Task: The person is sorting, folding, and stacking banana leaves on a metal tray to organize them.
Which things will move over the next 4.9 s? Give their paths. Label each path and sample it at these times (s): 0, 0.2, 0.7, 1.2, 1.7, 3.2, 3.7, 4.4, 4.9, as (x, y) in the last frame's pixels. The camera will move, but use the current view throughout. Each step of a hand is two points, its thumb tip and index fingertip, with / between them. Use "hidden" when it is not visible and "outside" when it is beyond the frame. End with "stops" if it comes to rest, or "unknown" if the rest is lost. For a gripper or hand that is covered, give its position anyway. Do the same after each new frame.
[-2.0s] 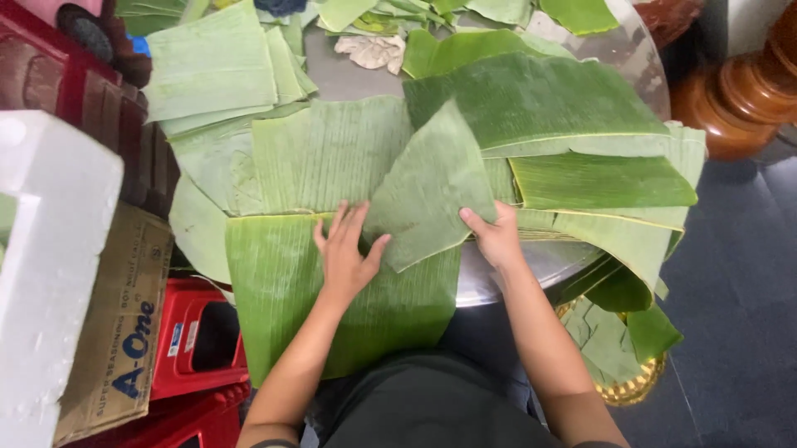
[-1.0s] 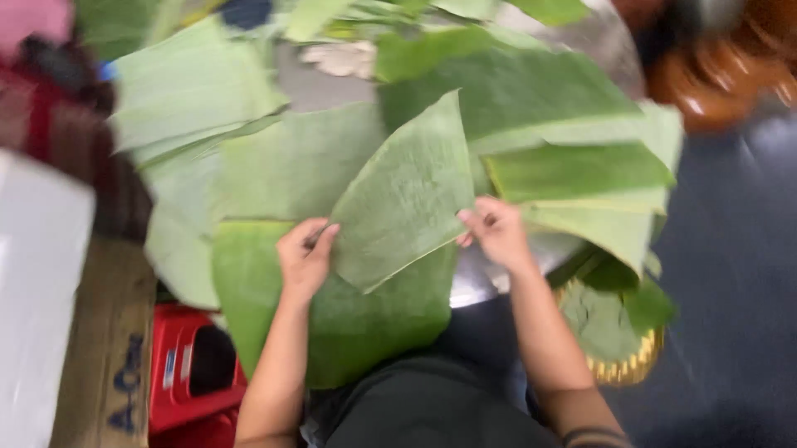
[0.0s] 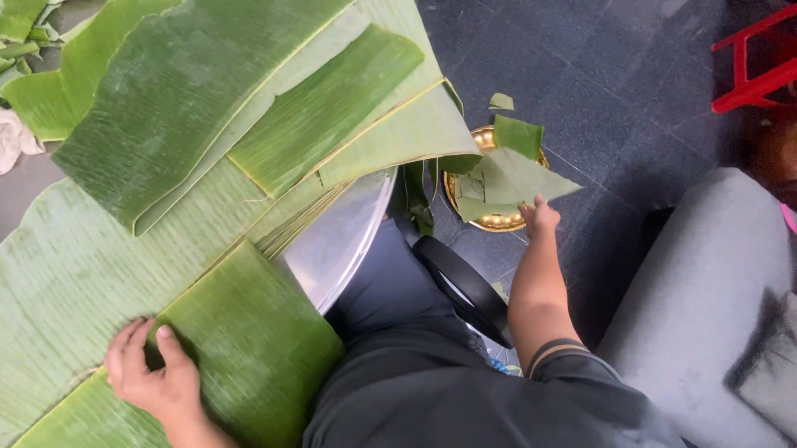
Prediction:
triangular banana leaf piece: (521, 180) (510, 163) (492, 186) stops
large rectangular banana leaf: (212, 367) (212, 367) (212, 367) (212, 367) (220, 392) (34, 221) (125, 243) (114, 247) (115, 266)
left hand: (158, 328)/(150, 321) (170, 329)/(145, 317) (173, 328)/(159, 319) (186, 325)/(175, 307) (196, 323)/(171, 324) (90, 400)/(79, 410) (123, 385)/(112, 375) (142, 356)/(82, 360) (182, 327)/(142, 303)
right hand: (537, 194)/(536, 207) (518, 188)/(521, 190) (490, 98)/(488, 94) (259, 225)/(239, 213) (270, 281)/(249, 255) (229, 169)/(233, 179) (279, 185)/(280, 167) (271, 187)/(263, 184) (224, 246)/(192, 195)

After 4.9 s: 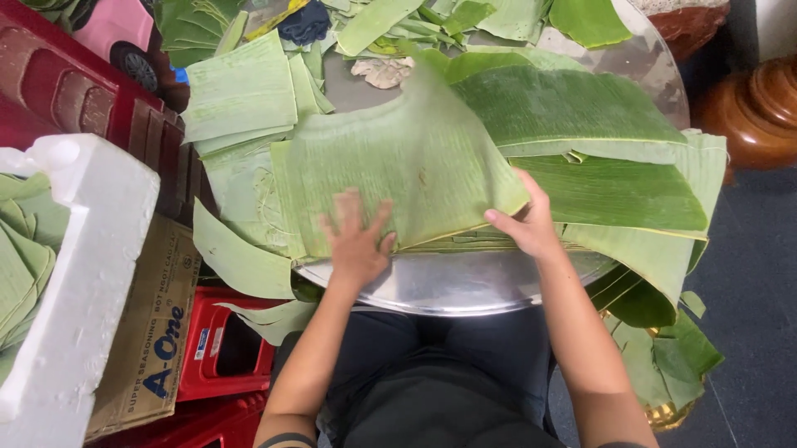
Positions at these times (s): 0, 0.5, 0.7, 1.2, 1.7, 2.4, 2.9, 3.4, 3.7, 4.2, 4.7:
large rectangular banana leaf: (396, 172) (368, 171) (372, 179) (391, 168) (393, 170) (352, 166) (342, 169) (362, 160) (369, 156) (371, 153) (370, 142)
thin leaf rib strip: hidden hidden hidden hidden hidden hidden hidden hidden hidden (486, 219) (524, 199)
left hand: (395, 236)/(388, 203) (439, 234)/(429, 211) (455, 224)/(444, 233) (482, 197)/(484, 168) (493, 239)/(521, 207) (463, 197)/(481, 184) (470, 197)/(483, 171) (456, 200)/(472, 178) (455, 192)/(471, 181) (458, 191)/(471, 173) (423, 197)/(440, 183)
right hand: (480, 212)/(496, 170) (438, 225)/(431, 203) (436, 206)/(435, 208) (519, 191)/(511, 185) (526, 232)/(529, 222) (514, 223)/(516, 229) (490, 231)/(497, 201) (474, 179)/(484, 182) (487, 220)/(493, 224) (430, 230)/(433, 206) (447, 185)/(452, 188)

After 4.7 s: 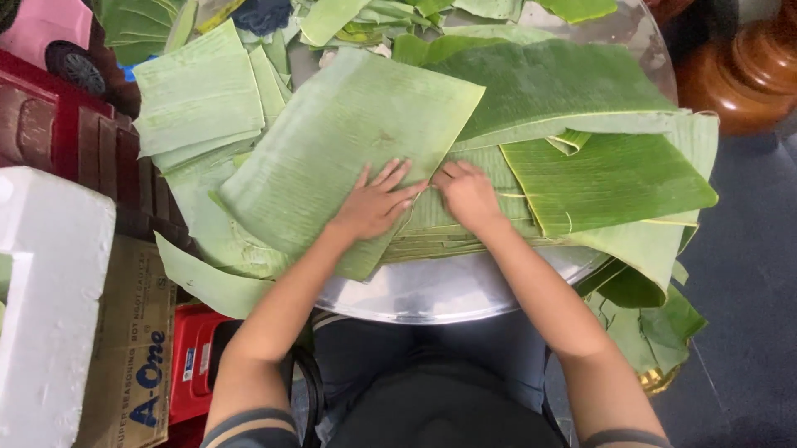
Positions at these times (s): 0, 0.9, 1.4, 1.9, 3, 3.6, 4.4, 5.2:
large rectangular banana leaf: (349, 152) (348, 162) (348, 162) (348, 162) (377, 169) (379, 174) (357, 184) (356, 184)
thin leaf rib strip: (517, 199) (501, 235) (501, 231) (494, 254) (490, 323) stops
left hand: (410, 203)/(428, 186) (404, 209)/(412, 188) (396, 226)/(406, 200) (402, 231)/(410, 198) (365, 242)/(366, 246) (384, 259)/(377, 234) (404, 272)/(402, 254) (311, 246)/(296, 176)
right hand: (435, 186)/(440, 189) (455, 270)/(447, 234) (386, 248)/(393, 249) (412, 306)/(418, 312) (473, 211)/(476, 224) (465, 192)/(461, 195) (377, 251)/(356, 250) (374, 263)/(360, 233)

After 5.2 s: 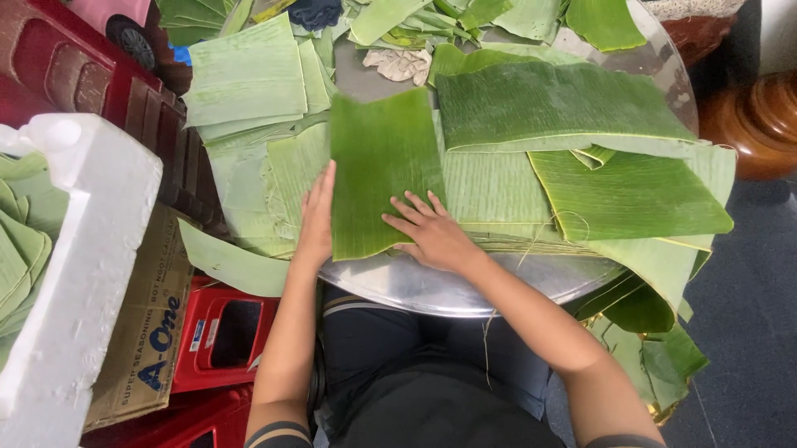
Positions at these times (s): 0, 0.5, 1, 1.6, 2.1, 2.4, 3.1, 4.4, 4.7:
large rectangular banana leaf: (386, 172) (384, 167) (384, 161) (385, 151) (377, 150) (389, 159) (400, 146) (383, 183) (359, 184)
square torn banana leaf half: hidden hidden hidden hidden hidden hidden hidden (510, 201) (474, 165)
left hand: (335, 227)/(331, 157) (325, 198)/(321, 173) (359, 251)/(366, 249) (417, 271)/(427, 228) (412, 271)/(430, 225) (425, 252)/(424, 199) (447, 245)/(429, 184) (402, 181)/(399, 165) (369, 179)/(347, 156)
right hand: (393, 249)/(383, 220) (388, 243)/(382, 216) (393, 227)/(383, 208) (400, 219)/(386, 204) (433, 193)/(428, 219) (508, 191)/(478, 173) (473, 193)/(480, 176) (530, 245)/(521, 219) (492, 223)/(489, 190)

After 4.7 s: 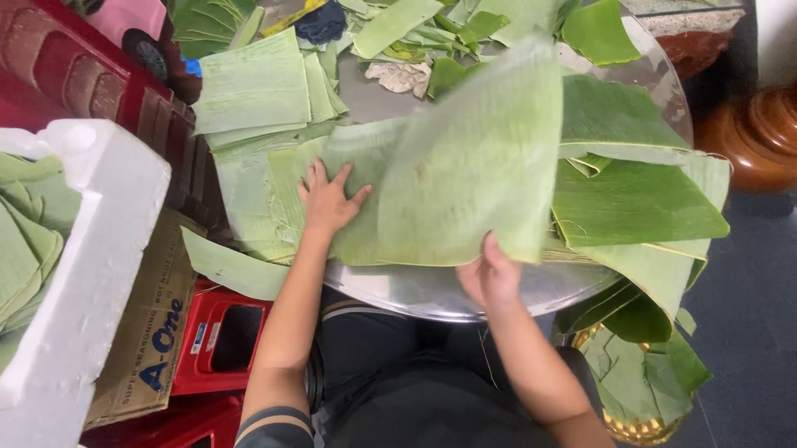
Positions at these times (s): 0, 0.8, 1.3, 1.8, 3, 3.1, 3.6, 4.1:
large rectangular banana leaf: (361, 193) (377, 193) (391, 180) (392, 181) (267, 94) stops
square torn banana leaf half: (473, 174) (396, 193) (401, 180) (394, 181) (269, 94) stops
long pale banana leaf piece: (232, 269) (232, 269) (232, 269) (232, 269) (232, 269) (232, 269) (232, 269) (194, 307)
left hand: (371, 187)/(350, 165) (345, 152)/(334, 158) (350, 135)/(343, 133) (330, 128)/(329, 119) (259, 187)/(248, 172) (291, 240)/(280, 226) (312, 286)/(304, 277) (283, 262)/(279, 265)
right hand: (489, 230)/(487, 198) (423, 262)/(422, 273) (423, 264)/(424, 267) (451, 253)/(440, 256) (350, 155)/(353, 137) (358, 216)/(351, 185) (339, 286)/(325, 274) (302, 253)/(298, 252)

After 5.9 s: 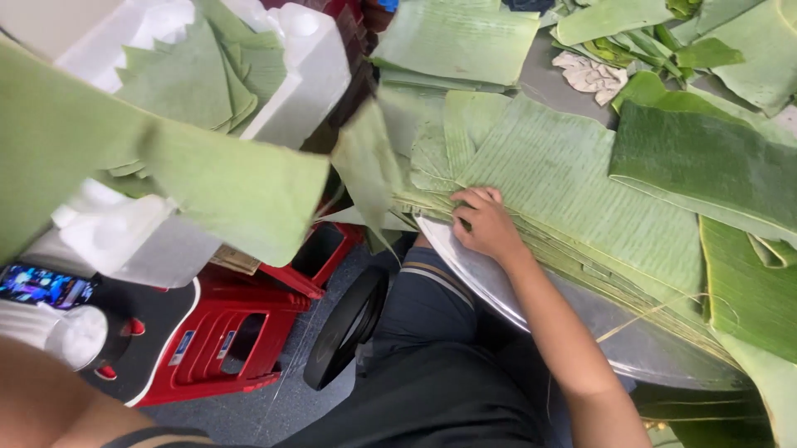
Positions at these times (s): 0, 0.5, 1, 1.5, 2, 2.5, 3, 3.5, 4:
long pale banana leaf piece: hidden hidden outside (568, 10) outside outside outside (774, 186) (792, 271)
ragged banana leaf scrap: hidden hidden hidden (645, 165) (610, 191) (598, 225) (527, 174) (578, 153) (598, 159)
right hand: (454, 221)/(455, 219) (455, 216)/(456, 216) (432, 226)/(452, 158) (581, 181)/(588, 167) outside/(780, 130) (707, 168)/(703, 153) (674, 207)/(676, 202) (678, 241)/(679, 243) (646, 308)/(649, 308)

